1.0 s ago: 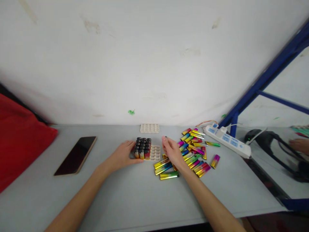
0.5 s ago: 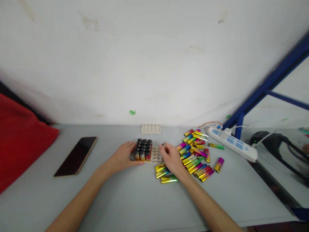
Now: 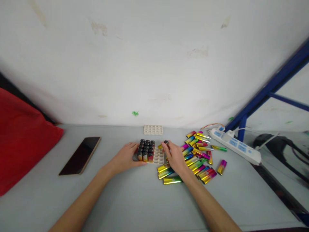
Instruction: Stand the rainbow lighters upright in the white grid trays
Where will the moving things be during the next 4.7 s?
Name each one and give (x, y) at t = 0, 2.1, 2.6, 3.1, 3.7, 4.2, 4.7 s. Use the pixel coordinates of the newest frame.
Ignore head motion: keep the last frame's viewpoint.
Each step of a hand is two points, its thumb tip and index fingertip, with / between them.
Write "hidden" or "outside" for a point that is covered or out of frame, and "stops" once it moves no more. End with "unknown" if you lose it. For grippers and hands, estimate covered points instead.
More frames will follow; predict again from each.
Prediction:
magenta and gold lighter: hidden (188, 136) (186, 135) (184, 135) (178, 132) (170, 146) (167, 149)
right hand: (161, 144)/(160, 148) (195, 138)/(193, 139) (193, 143)/(191, 142) (187, 141)/(187, 141) (176, 131)/(174, 133) (163, 145)/(169, 154) (159, 147)/(164, 155)

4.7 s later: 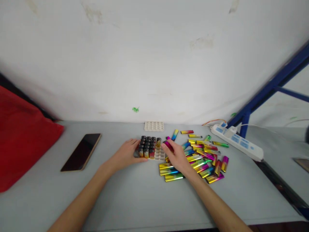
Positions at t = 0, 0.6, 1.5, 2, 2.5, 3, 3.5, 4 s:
magenta and gold lighter: (168, 146) (163, 145) (159, 144) stops
silver and gold lighter: (195, 136) (195, 136) (195, 136) (194, 136) (194, 136) (181, 130) (173, 138) (172, 147)
right hand: (160, 144)/(165, 151) (163, 145)/(162, 145) (158, 146)/(159, 146) (189, 134)/(186, 135) (195, 138)/(194, 138) (180, 131)/(177, 131) (169, 136)/(166, 143) (169, 135)/(172, 152)

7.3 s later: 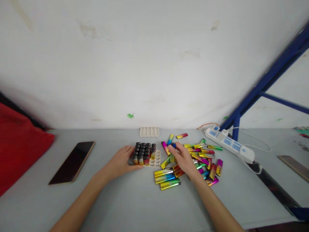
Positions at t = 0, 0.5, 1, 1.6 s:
blue and gold lighter: (174, 146) (174, 153) (161, 154) (152, 159)
right hand: (167, 144)/(173, 154) (165, 146)/(171, 158) (160, 151)/(162, 159) (151, 161)/(155, 161)

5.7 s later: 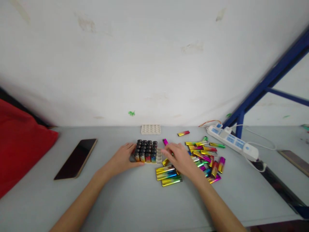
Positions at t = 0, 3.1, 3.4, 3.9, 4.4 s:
blue and gold lighter: (171, 153) (163, 145) (160, 145) stops
green and gold lighter: (166, 161) (166, 161) (166, 161) (171, 154) (176, 141)
right hand: (161, 149)/(164, 154) (160, 145)/(162, 148) (159, 150)/(160, 148) (168, 153)/(169, 143) (171, 139)/(174, 147)

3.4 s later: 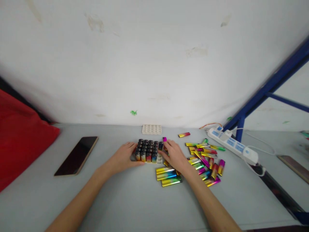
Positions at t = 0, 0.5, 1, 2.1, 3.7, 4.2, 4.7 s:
green and gold lighter: (167, 162) (171, 155) (176, 142) (167, 151) (160, 149) stops
silver and gold lighter: (165, 169) (165, 169) (165, 169) (165, 169) (166, 159) (177, 142) (174, 147)
right hand: (158, 151)/(160, 148) (168, 155)/(169, 144) (172, 140)/(174, 148) (164, 146)/(166, 153) (168, 158)/(167, 156) (178, 137)/(174, 139) (168, 144)/(174, 155)

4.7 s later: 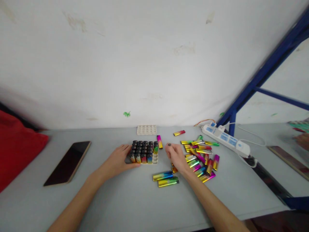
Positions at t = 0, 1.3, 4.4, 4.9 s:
silver and gold lighter: (169, 146) (160, 151) (155, 152) (155, 152)
right hand: (163, 144)/(170, 154) (156, 148)/(162, 155) (160, 144)/(168, 155) (159, 146)/(164, 154)

